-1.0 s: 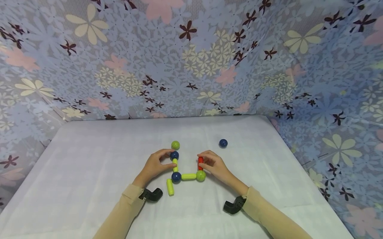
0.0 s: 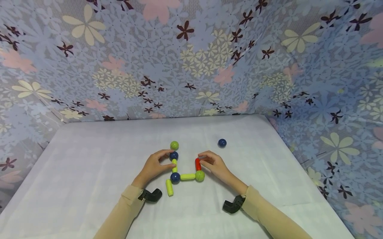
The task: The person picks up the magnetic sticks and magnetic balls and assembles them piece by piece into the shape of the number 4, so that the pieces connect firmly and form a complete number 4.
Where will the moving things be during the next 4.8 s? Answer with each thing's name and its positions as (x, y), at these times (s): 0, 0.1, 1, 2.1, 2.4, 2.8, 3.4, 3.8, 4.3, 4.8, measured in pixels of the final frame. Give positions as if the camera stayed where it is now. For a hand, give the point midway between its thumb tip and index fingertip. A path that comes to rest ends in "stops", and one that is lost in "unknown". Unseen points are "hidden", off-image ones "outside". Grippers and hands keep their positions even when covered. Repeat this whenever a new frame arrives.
dark blue magnetic ball: (222, 143) (222, 143) hidden (222, 143) (222, 143) (216, 144) (202, 151) (199, 154) stops
right hand: (204, 158) (205, 157) (217, 144) (224, 141) (223, 142) (218, 144) (204, 151) (202, 154) stops

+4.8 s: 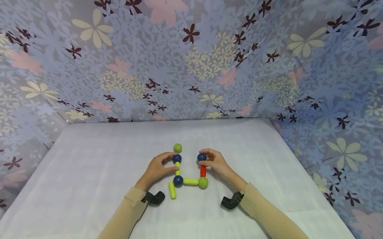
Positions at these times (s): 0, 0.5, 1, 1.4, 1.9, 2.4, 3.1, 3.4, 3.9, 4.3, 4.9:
lime green magnetic stick: (172, 191) (172, 191) (172, 191) (172, 191) (172, 191) (172, 191) (172, 191) (172, 191) (173, 191) (173, 196) (176, 200)
right hand: (204, 157) (205, 157) (204, 155) (204, 155) (204, 155) (208, 158) (190, 183) (178, 194) (177, 196) (177, 199) (177, 202)

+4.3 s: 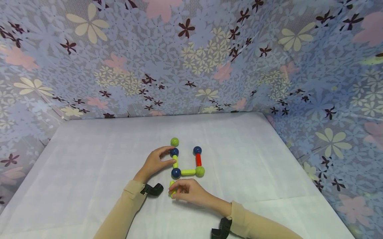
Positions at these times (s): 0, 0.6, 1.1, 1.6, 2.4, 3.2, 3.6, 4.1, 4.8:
lime green magnetic stick: (172, 189) (175, 193) (176, 194) (190, 188) (202, 182) stops
right hand: (176, 191) (176, 194) (178, 195) (192, 188) (204, 183) (209, 172) (203, 159) (192, 145) (182, 135)

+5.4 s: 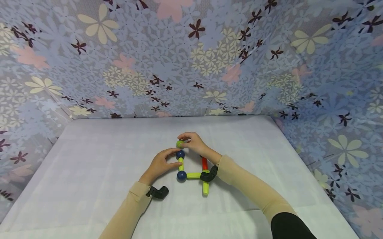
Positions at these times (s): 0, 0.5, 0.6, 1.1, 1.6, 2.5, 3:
lime green magnetic ball: (180, 144) (180, 144) (180, 144) (182, 143) (190, 153) (201, 182) (205, 197)
right hand: (184, 141) (183, 144) (183, 144) (186, 142) (193, 151) (203, 181) (206, 196)

